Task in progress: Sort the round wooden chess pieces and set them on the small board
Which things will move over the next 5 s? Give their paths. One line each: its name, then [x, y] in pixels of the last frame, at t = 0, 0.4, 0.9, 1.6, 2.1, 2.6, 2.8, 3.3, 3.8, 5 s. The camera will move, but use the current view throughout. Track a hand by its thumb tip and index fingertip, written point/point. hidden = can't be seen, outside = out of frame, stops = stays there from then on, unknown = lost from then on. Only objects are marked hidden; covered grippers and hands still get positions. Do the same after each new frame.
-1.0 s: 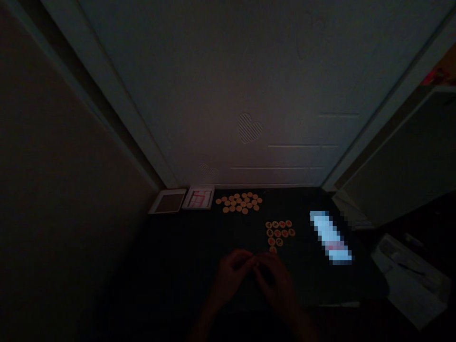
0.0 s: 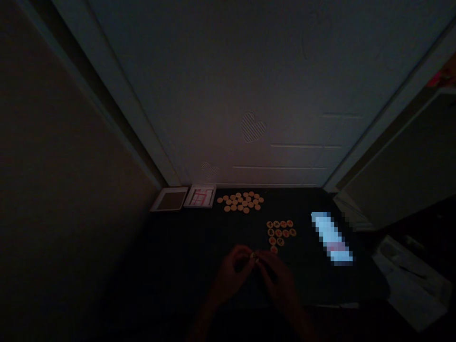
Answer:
round wooden chess piece: [255, 258] [255, 260] [255, 256] [255, 257] [259, 257] [282, 253] [281, 250] stops
left hand: [255, 260]/[253, 255] [254, 258]/[253, 255] [256, 261]/[253, 254] [253, 258]/[253, 254] [254, 259]/[253, 256] [255, 259]/[255, 259] [255, 259]/[255, 259] [253, 255]/[253, 257] [253, 253]/[253, 256] [238, 224]/[239, 216]
right hand: [259, 267]/[254, 255] [259, 268]/[253, 256] [260, 265]/[257, 257] [259, 268]/[255, 256] [263, 266]/[261, 256] [285, 260]/[283, 252] [285, 259]/[282, 252] [285, 260]/[282, 250] [285, 260]/[280, 247] [289, 258]/[285, 249]

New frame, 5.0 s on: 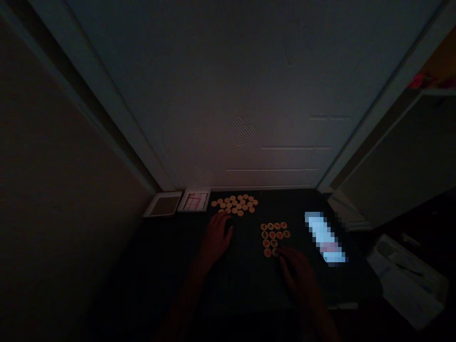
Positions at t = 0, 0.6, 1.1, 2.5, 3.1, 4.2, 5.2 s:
round wooden chess piece: [214, 203] [212, 221] [232, 246] [248, 263] [248, 264] [283, 244] [285, 252]
left hand: [232, 229]/[234, 220] [212, 229]/[218, 221] [234, 248]/[236, 246] [248, 267]/[251, 258] [247, 266]/[250, 262] [247, 264]/[249, 265] [247, 261]/[249, 261]
right hand: [283, 262]/[279, 252] [284, 261]/[280, 252] [276, 268]/[270, 257] [252, 273]/[250, 265] [254, 276]/[249, 268] [287, 253]/[283, 245] [288, 260]/[286, 255]

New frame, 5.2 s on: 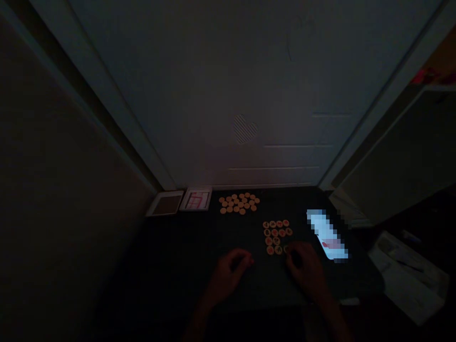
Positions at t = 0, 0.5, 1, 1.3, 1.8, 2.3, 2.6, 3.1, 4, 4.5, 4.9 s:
round wooden chess piece: [223, 210] [223, 210] [227, 228] [233, 234] [252, 266] [253, 265] [253, 265] [253, 262] [292, 242] [286, 241] [284, 240]
left hand: [249, 258]/[251, 258] [243, 244]/[247, 236] [227, 231]/[230, 225] [234, 239]/[237, 235] [254, 269]/[253, 266] [251, 262]/[253, 259] [251, 265]/[253, 258] [250, 264]/[253, 262] [251, 264]/[254, 266] stops
right hand: [290, 257]/[287, 252] [293, 253]/[291, 248] [294, 251]/[292, 246] [275, 265]/[269, 258] [258, 276]/[252, 269] [256, 273]/[251, 261] [257, 274]/[251, 258] [256, 278]/[249, 268] [299, 252]/[293, 242] [301, 257]/[288, 241] [301, 258]/[287, 241]

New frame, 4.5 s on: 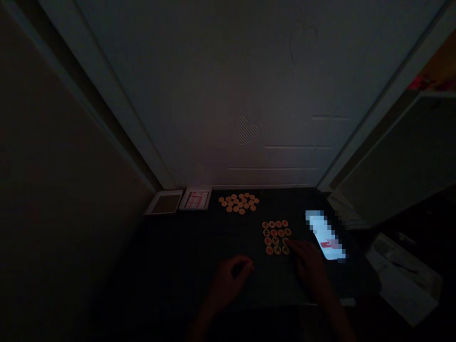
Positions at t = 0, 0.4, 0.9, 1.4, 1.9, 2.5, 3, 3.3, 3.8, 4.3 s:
round wooden chess piece: [229, 208] [229, 208] [229, 208] [228, 216] [237, 244] [253, 262] [251, 264] [250, 259] [263, 257] [293, 241]
left hand: [251, 264]/[254, 267] [251, 264]/[254, 266] [247, 247]/[250, 244] [231, 229]/[233, 218] [238, 247]/[240, 243] [251, 261]/[253, 260] [249, 259]/[251, 258] [251, 261]/[248, 260] [249, 260]/[250, 263] [251, 261]/[252, 265]
right hand: [300, 257]/[287, 241] [300, 258]/[286, 241] [301, 258]/[287, 242] [301, 257]/[292, 243] [269, 268]/[260, 257] [255, 270]/[251, 263] [253, 271]/[250, 262] [255, 273]/[251, 261] [267, 265]/[265, 256] [293, 247]/[293, 240]

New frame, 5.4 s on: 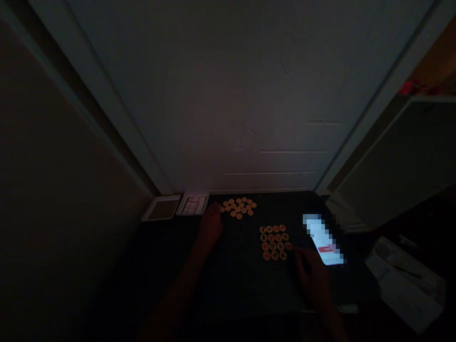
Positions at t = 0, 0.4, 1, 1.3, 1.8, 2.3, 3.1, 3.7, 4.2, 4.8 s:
round wooden chess piece: [218, 205] [227, 241] [249, 265] [248, 265] [249, 268] [247, 269] [292, 254] hidden hidden hidden
left hand: [216, 219]/[221, 205] [227, 245]/[231, 241] [248, 266]/[251, 265] [248, 264]/[251, 262] [247, 265]/[247, 263] [245, 264]/[247, 263] [247, 264]/[249, 268] [268, 267]/[263, 237] [262, 253]/[256, 225] [246, 253]/[246, 229]
right hand: [298, 256]/[294, 249] [290, 263]/[285, 256] [252, 271]/[250, 271] [255, 268]/[249, 266] [250, 275]/[247, 265] [248, 275]/[246, 267] [295, 263]/[296, 255] [292, 254]/[290, 237] [271, 255]/[263, 233] [266, 254]/[256, 233]

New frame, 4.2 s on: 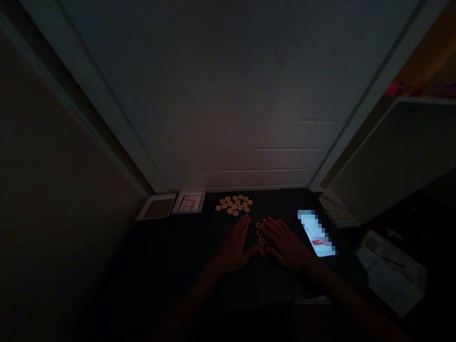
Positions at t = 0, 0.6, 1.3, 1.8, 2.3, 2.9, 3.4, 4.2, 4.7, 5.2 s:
round wooden chess piece: [235, 213] [235, 213] [235, 213] [235, 213] [235, 213] [235, 213] [235, 213] [233, 212] [237, 228] [241, 246]
group of round wooden chess pieces: [269, 237] [269, 233] [268, 224] stops
left hand: [259, 249]/[252, 221] [243, 249]/[242, 226] [243, 250]/[243, 228] [242, 249]/[241, 229] [241, 248]/[243, 233] [242, 248]/[244, 240] [242, 248]/[244, 239] [236, 224]/[240, 215] [235, 246]/[239, 243] [239, 248]/[242, 246]
right hand: [267, 250]/[260, 229] [262, 249]/[252, 230] [261, 236]/[253, 218] [261, 236]/[253, 217] [277, 222]/[274, 208] [275, 250]/[276, 236] [269, 252]/[268, 237] [263, 253]/[261, 238] [251, 254]/[243, 245] [245, 258]/[241, 250]

